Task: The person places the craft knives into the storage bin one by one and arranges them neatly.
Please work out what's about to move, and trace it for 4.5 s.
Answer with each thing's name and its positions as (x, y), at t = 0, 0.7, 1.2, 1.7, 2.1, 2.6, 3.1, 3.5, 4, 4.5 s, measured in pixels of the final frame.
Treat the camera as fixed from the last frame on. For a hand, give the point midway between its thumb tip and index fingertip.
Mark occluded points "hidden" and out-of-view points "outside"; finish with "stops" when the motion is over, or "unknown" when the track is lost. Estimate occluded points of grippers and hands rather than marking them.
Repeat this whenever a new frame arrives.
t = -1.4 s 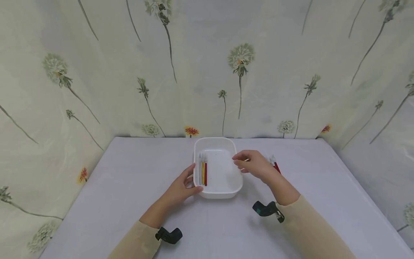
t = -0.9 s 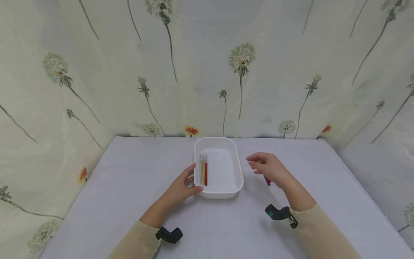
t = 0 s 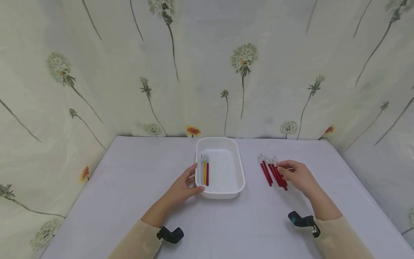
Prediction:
red craft knife: (281, 173) (281, 173) (282, 172) (284, 172) (284, 172) (287, 170) (284, 169) (276, 166) (265, 162) (250, 162)
right hand: (282, 165) (287, 167) (285, 168) (286, 170) (288, 169) (290, 167) (287, 165) (279, 162) (268, 159) (254, 158)

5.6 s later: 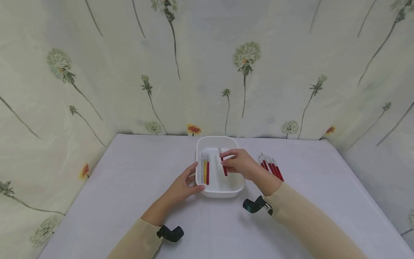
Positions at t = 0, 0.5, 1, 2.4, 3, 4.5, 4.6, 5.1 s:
red craft knife: (223, 162) (216, 163) (214, 164) (212, 168) stops
right hand: (229, 158) (222, 160) (219, 161) (218, 165) (218, 165) (232, 158) (235, 158) (253, 159)

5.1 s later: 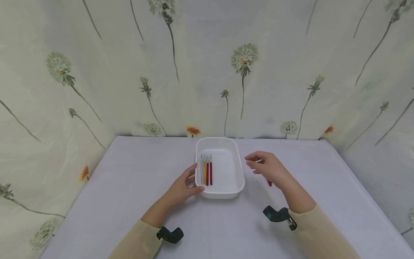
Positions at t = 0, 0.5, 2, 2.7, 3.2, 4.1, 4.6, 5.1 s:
red craft knife: (279, 175) (279, 175) (279, 175) (280, 174) (281, 174) (286, 171) (283, 166) (270, 161)
right hand: (252, 160) (273, 162) (284, 170) (284, 171) (284, 170) (289, 165) (286, 159) (273, 156)

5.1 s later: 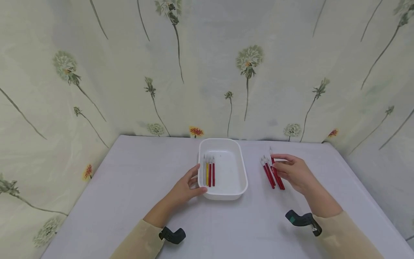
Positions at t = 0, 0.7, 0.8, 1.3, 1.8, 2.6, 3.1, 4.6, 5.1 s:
red craft knife: (274, 163) (254, 163) (251, 163) (237, 162) (226, 163) (219, 166) (219, 168) (218, 170) (217, 171)
right hand: (277, 158) (258, 156) (255, 156) (243, 155) (232, 157) (225, 162) (225, 165) stops

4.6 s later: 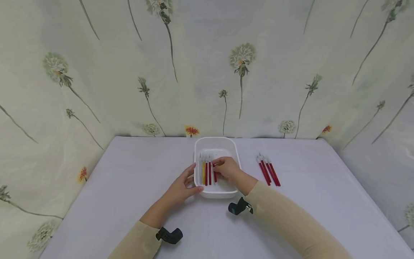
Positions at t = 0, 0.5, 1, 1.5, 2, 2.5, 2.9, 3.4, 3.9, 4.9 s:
right hand: (219, 165) (221, 165) (221, 161) (227, 157) (237, 158) (251, 161) (265, 162) (278, 164) (279, 166) (280, 168)

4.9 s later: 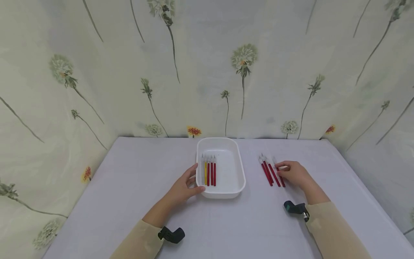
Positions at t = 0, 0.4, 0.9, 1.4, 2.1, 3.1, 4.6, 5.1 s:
red craft knife: (279, 172) (280, 173) (280, 173) (278, 172) (266, 168) (232, 163) (218, 166) (218, 167)
right hand: (282, 169) (282, 169) (282, 167) (281, 166) (269, 163) (239, 157) (224, 163) (224, 164)

